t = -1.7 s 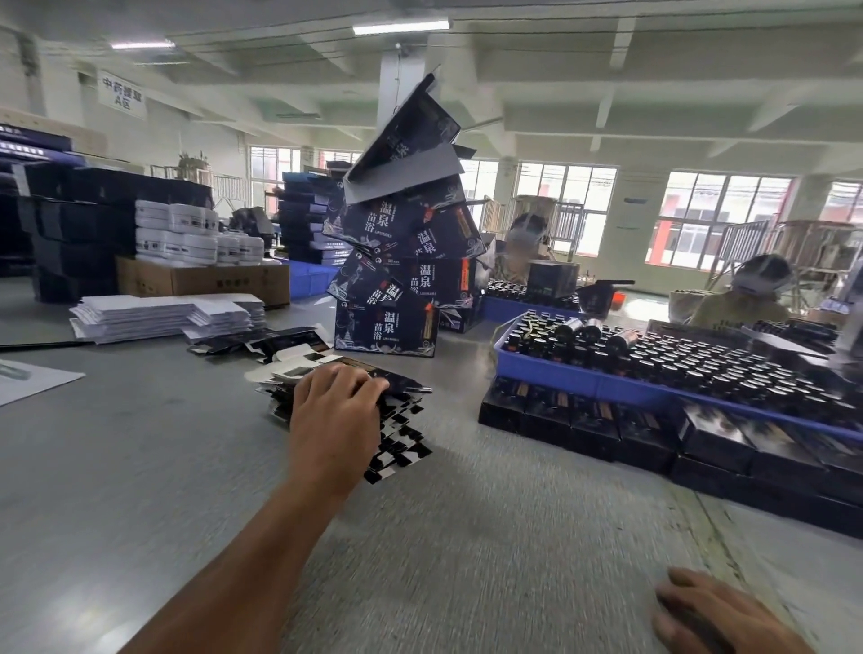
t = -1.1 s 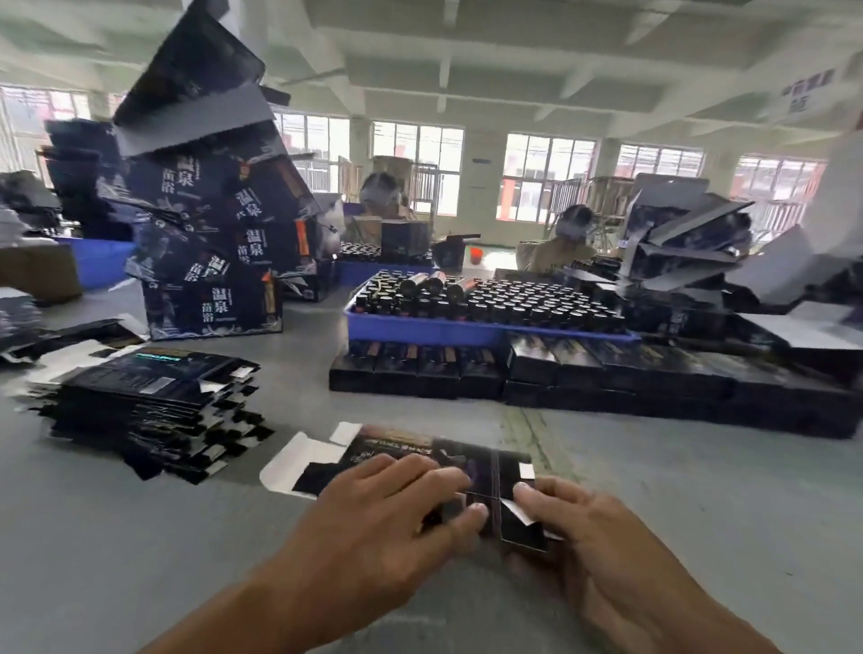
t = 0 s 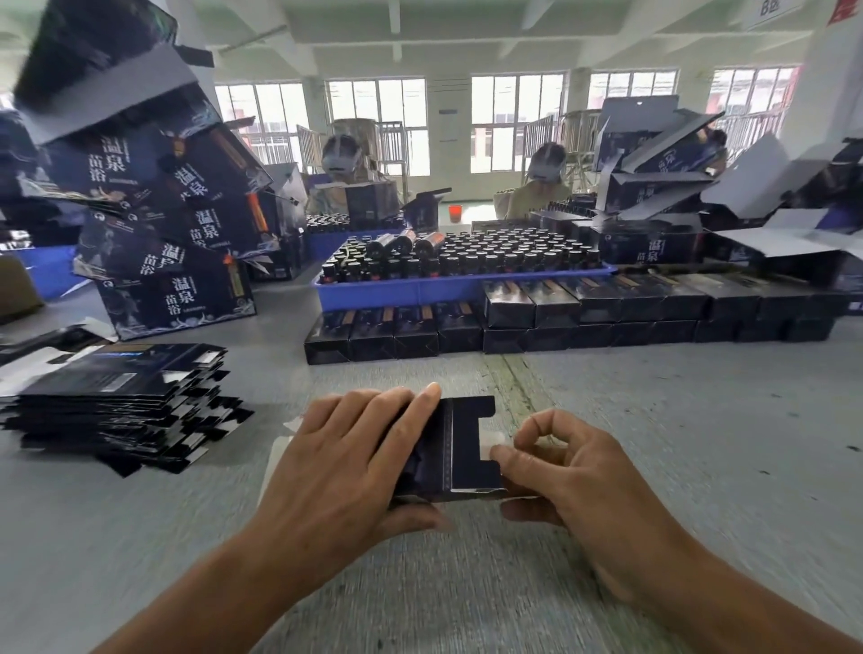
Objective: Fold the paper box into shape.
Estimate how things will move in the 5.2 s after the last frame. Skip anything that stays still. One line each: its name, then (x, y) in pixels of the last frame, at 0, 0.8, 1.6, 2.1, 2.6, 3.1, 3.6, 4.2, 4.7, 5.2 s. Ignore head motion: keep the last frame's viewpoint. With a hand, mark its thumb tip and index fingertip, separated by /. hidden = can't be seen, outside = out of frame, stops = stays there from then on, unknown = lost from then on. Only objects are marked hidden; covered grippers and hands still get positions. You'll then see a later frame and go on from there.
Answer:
dark navy printed paper box: (402, 449) (421, 432) (425, 434) (417, 430) (427, 437) (424, 433) (439, 441) (444, 442) (439, 412) (445, 437)
left hand: (457, 515)/(419, 386) (442, 478)/(469, 406) (433, 475)/(453, 422) (425, 471)/(450, 409) (437, 476)/(470, 430) (430, 475)/(457, 420) (459, 483)/(453, 380) (460, 488)/(457, 381) (442, 472)/(474, 393) (417, 421)/(393, 359)
right hand: (496, 457)/(509, 447) (498, 438)/(487, 385) (499, 447)/(479, 400) (461, 522)/(463, 395) (481, 468)/(474, 424) (495, 456)/(482, 392) (484, 456)/(479, 441) (486, 457)/(482, 439) (498, 467)/(502, 384) (465, 483)/(471, 430)

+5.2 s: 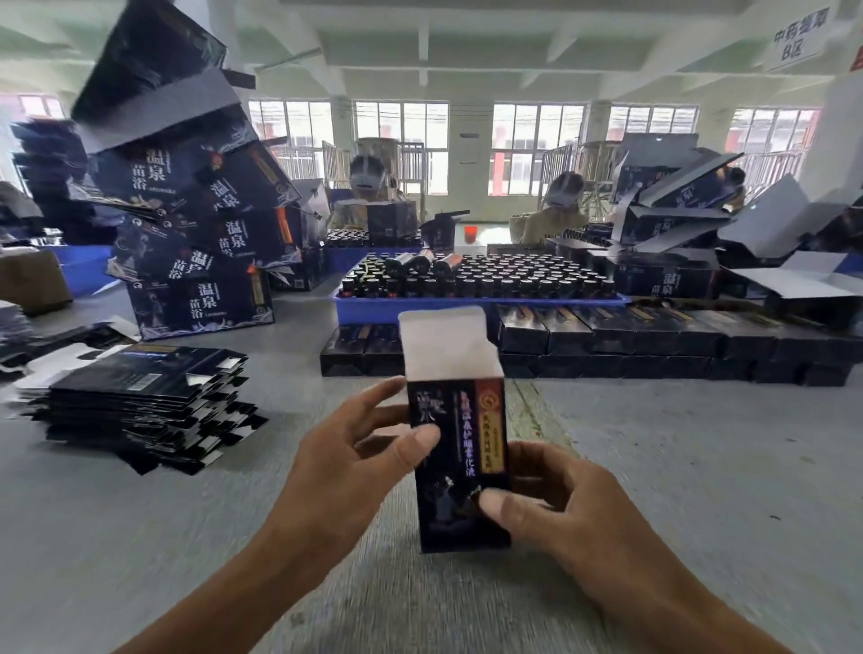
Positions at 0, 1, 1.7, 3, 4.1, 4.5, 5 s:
dark navy printed paper box: (458, 458) (478, 481) (485, 491) (484, 490) (482, 488) (478, 478) (473, 460)
left hand: (433, 441)/(412, 378) (449, 455)/(449, 394) (442, 436)/(463, 421) (451, 424)/(434, 391) (447, 442)/(454, 410) (465, 494)/(440, 387) (461, 488)/(422, 397)
right hand: (477, 506)/(484, 453) (521, 466)/(539, 375) (536, 439)/(512, 400) (545, 432)/(527, 402) (526, 432)/(512, 407) (508, 467)/(514, 383) (489, 503)/(529, 389)

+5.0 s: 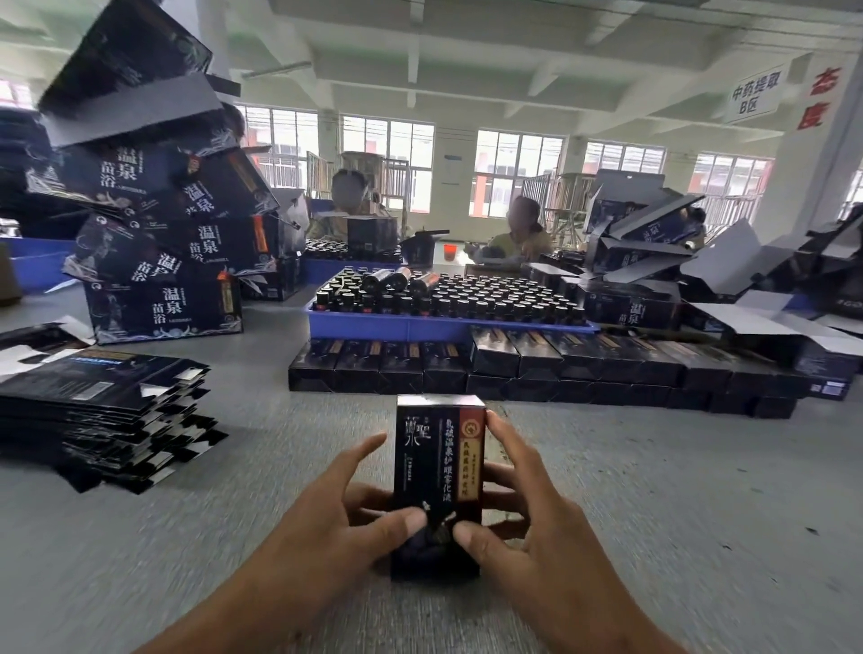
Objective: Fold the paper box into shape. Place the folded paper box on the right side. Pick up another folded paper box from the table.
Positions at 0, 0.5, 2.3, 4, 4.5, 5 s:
dark navy printed paper box: (438, 485) (421, 474) (452, 348) stops
dark navy printed paper box: (92, 379) (92, 379) hidden hidden (329, 469) (368, 499)
left hand: (423, 515)/(389, 419) (399, 474)/(374, 459) unknown
right hand: (451, 532)/(496, 417) (457, 592)/(431, 478) unknown

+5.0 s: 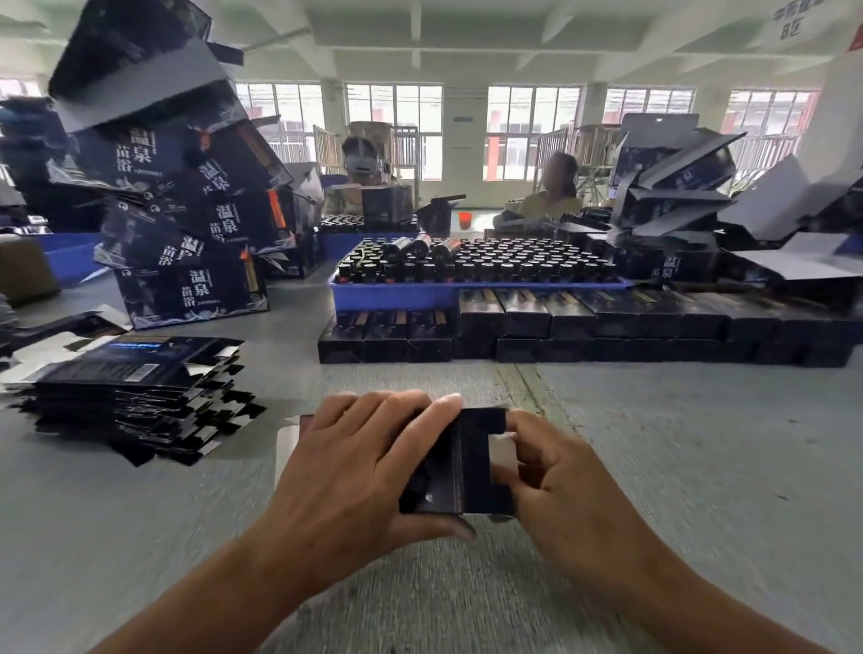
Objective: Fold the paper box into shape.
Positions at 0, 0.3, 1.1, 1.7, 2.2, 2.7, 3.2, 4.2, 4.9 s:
dark navy printed paper box: (418, 458) (429, 443) (426, 438) (424, 433) (425, 433) (422, 429) (437, 438) (439, 439) (443, 443)
left hand: (477, 533)/(448, 394) (474, 505)/(484, 416) (444, 494)/(460, 427) (440, 478)/(459, 412) (437, 481)/(463, 417) (432, 474)/(450, 422) (458, 497)/(464, 388) (472, 489)/(462, 379) (415, 404)/(409, 360)
right hand: (469, 465)/(456, 431) (481, 452)/(476, 396) (488, 445)/(480, 396) (484, 445)/(467, 406) (474, 468)/(468, 407) (500, 464)/(474, 389) (478, 450)/(481, 419) (471, 457)/(481, 400) (456, 510)/(451, 457)

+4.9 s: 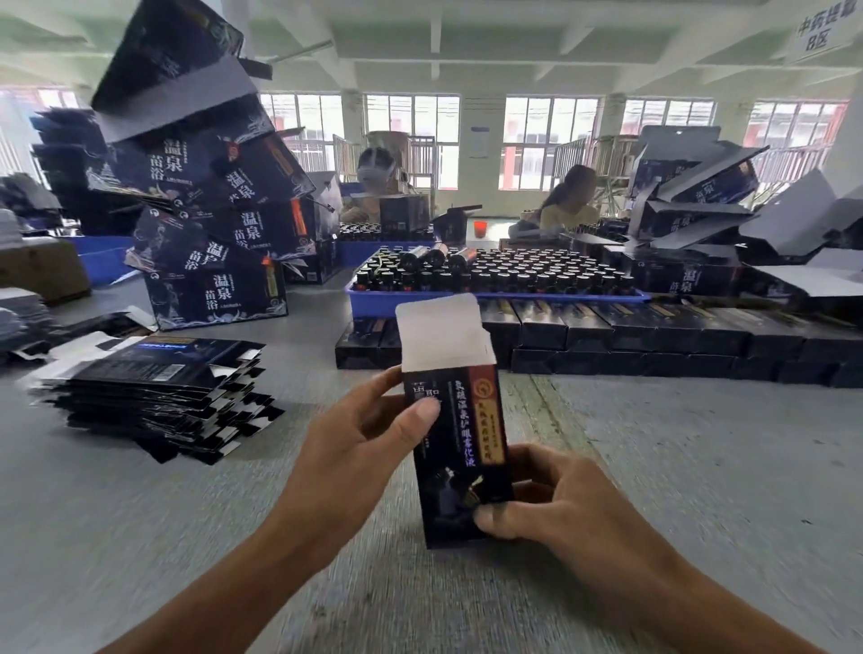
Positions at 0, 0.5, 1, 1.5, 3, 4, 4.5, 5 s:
dark navy printed paper box: (458, 452) (481, 468) (481, 471) (479, 472) (483, 475) (483, 475) (479, 468) (427, 445)
left hand: (432, 412)/(427, 368) (458, 449)/(445, 383) (462, 447)/(451, 383) (445, 422)/(450, 392) (440, 413)/(441, 400) (453, 425)/(463, 392) (458, 445)/(460, 383) (393, 404)/(368, 371)
right hand: (470, 519)/(466, 466) (520, 443)/(526, 382) (529, 432)/(529, 380) (531, 429)/(507, 381) (537, 418)/(524, 376) (541, 425)/(520, 406) (518, 423)/(507, 382) (489, 559)/(448, 457)

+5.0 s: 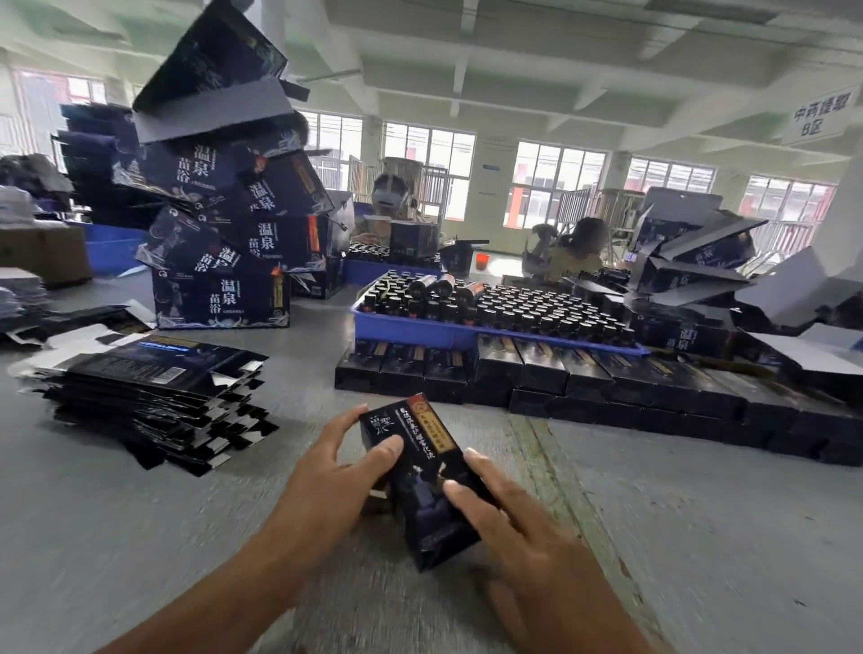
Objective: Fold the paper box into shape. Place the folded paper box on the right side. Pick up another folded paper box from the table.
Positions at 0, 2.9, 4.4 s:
dark navy printed paper box: (422, 479) (456, 354) (456, 354)
dark navy printed paper box: (162, 364) hidden (460, 503)

